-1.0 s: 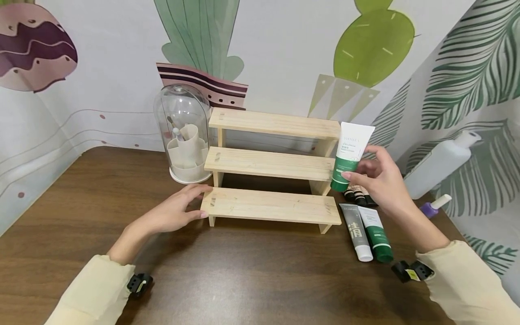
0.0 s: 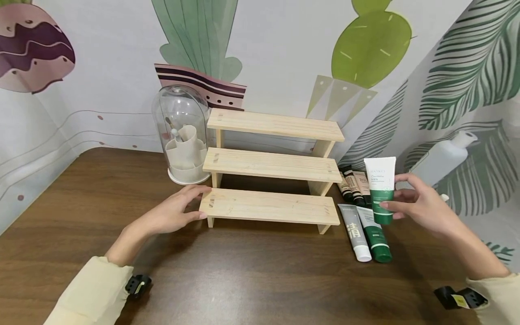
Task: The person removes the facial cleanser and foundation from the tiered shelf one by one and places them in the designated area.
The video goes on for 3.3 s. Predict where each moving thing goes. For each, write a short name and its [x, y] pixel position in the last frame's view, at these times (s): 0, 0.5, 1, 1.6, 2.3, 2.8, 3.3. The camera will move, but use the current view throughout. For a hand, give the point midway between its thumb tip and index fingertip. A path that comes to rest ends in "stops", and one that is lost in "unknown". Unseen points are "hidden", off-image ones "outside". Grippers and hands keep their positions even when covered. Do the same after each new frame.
green and white facial cleanser tube: [381, 190] [397, 213] [399, 232] [397, 235] stops
right hand: [387, 194] [403, 215] [406, 232] [403, 235] [404, 233] [401, 232] unknown

